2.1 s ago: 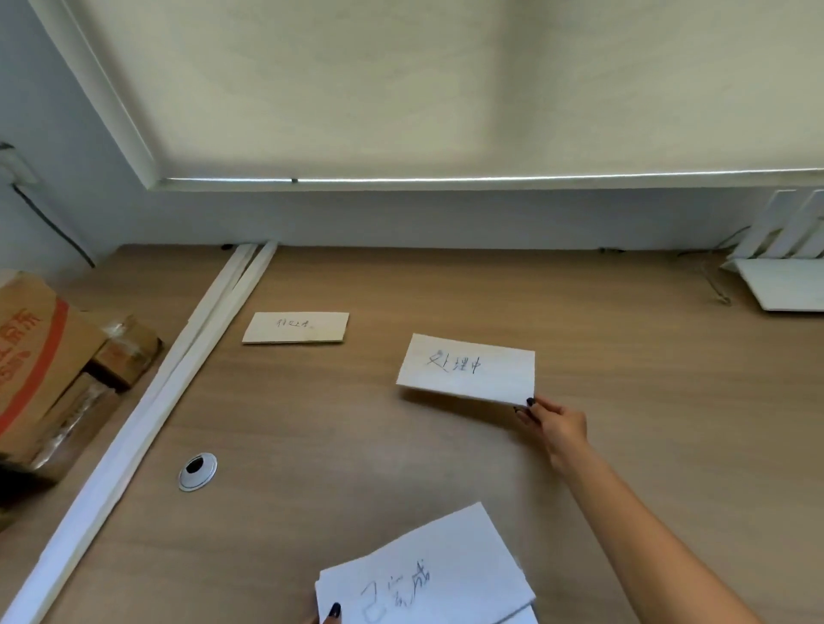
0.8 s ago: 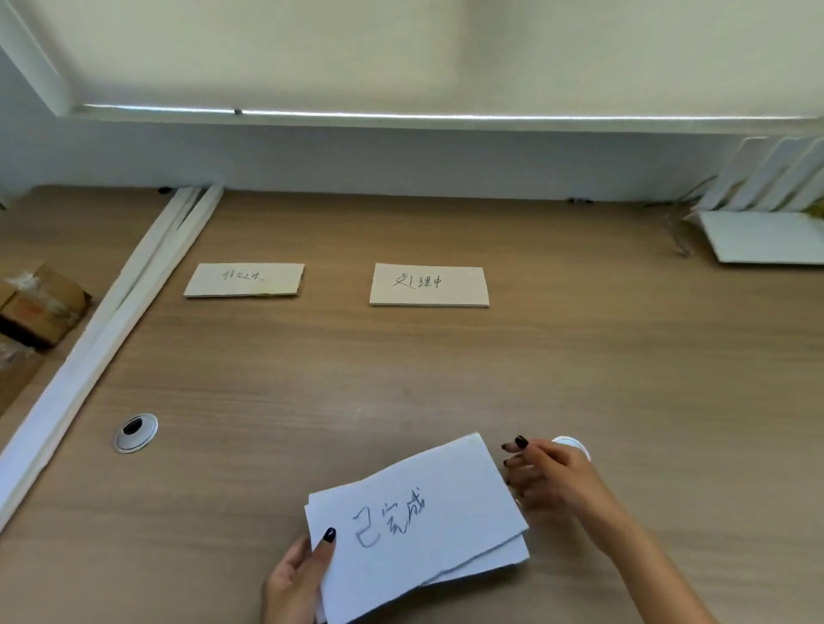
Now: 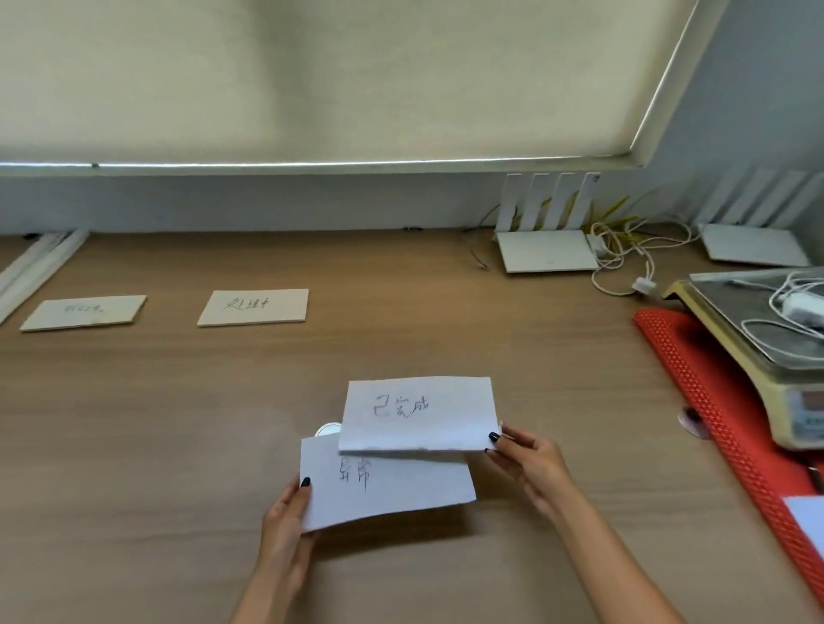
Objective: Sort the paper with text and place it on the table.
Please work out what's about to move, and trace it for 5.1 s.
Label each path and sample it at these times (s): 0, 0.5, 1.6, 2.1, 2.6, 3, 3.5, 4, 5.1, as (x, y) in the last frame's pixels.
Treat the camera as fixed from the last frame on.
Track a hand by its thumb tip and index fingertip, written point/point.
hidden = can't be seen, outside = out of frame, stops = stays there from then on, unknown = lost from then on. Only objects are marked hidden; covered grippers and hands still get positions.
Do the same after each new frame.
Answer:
white card marked 已完成: (420, 414) hidden (401, 307) stops
white card marked 异常: (386, 482) hidden (501, 389) (550, 324) (544, 308) stops

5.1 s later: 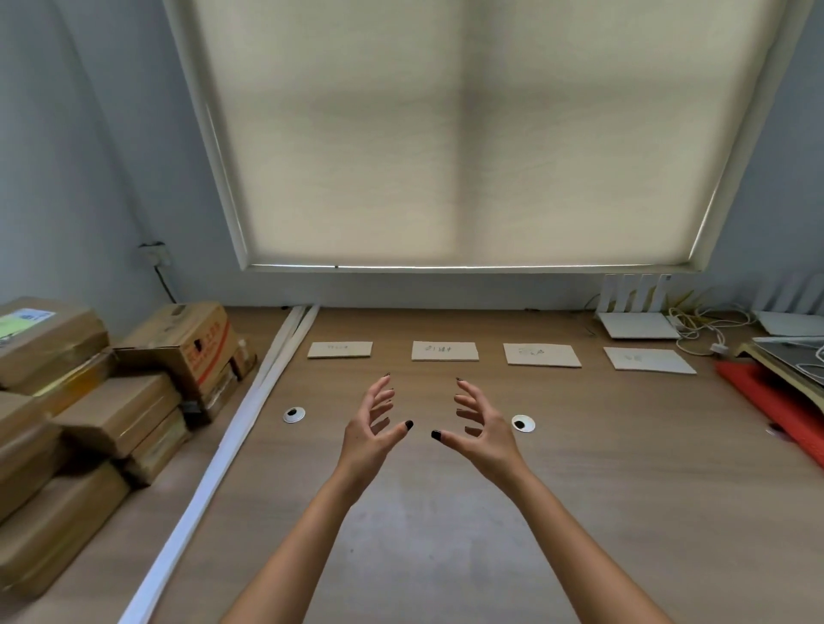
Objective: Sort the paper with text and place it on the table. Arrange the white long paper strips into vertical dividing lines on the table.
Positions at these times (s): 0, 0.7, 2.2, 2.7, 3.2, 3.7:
long white paper strip: (247, 418) (247, 418) (241, 441) (247, 436) (242, 437) (225, 423)
left hand: (411, 420)/(389, 375) (187, 486)/(188, 450) (173, 524)/(175, 535) (168, 532)/(170, 541) (160, 534)/(160, 544) (149, 535)/(161, 535)
right hand: (430, 431)/(455, 378) (208, 475)/(238, 437) (172, 538)/(184, 539) (186, 549)/(192, 544) (192, 552)/(204, 548) (137, 530)/(154, 531)

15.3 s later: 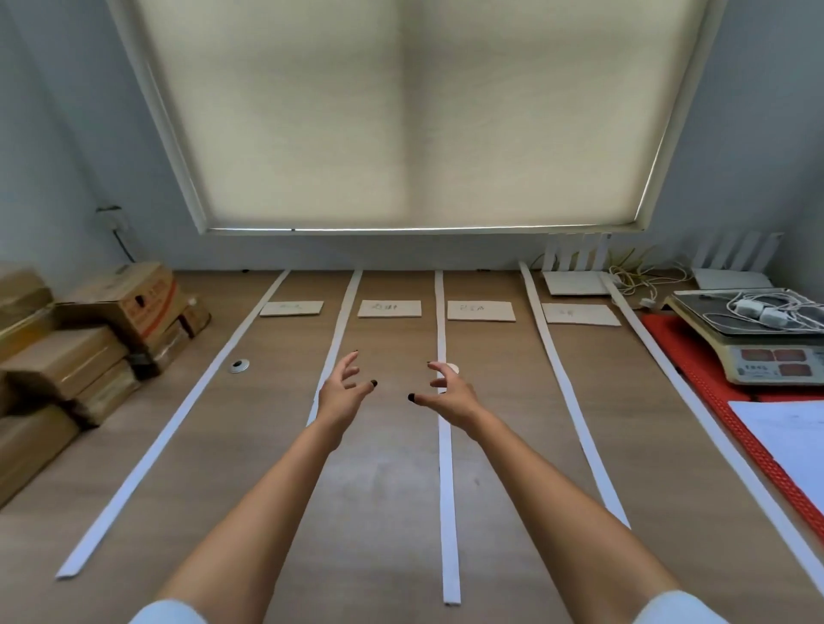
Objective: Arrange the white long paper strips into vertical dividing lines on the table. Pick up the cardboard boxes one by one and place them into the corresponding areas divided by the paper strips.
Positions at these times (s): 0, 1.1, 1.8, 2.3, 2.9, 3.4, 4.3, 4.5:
small taped cardboard box: hidden outside outside outside outside (100, 367) (201, 367) (201, 365)
left hand: (371, 382)/(356, 352) (115, 425)/(119, 393) outside outside outside (59, 345)/(78, 340) (179, 348)/(195, 353) (181, 348)/(205, 357)
right hand: (411, 394)/(428, 363) (139, 424)/(182, 388) outside/(16, 366) outside outside/(5, 361) (98, 355)/(123, 356) (201, 353)/(219, 338) (207, 349)/(206, 334)

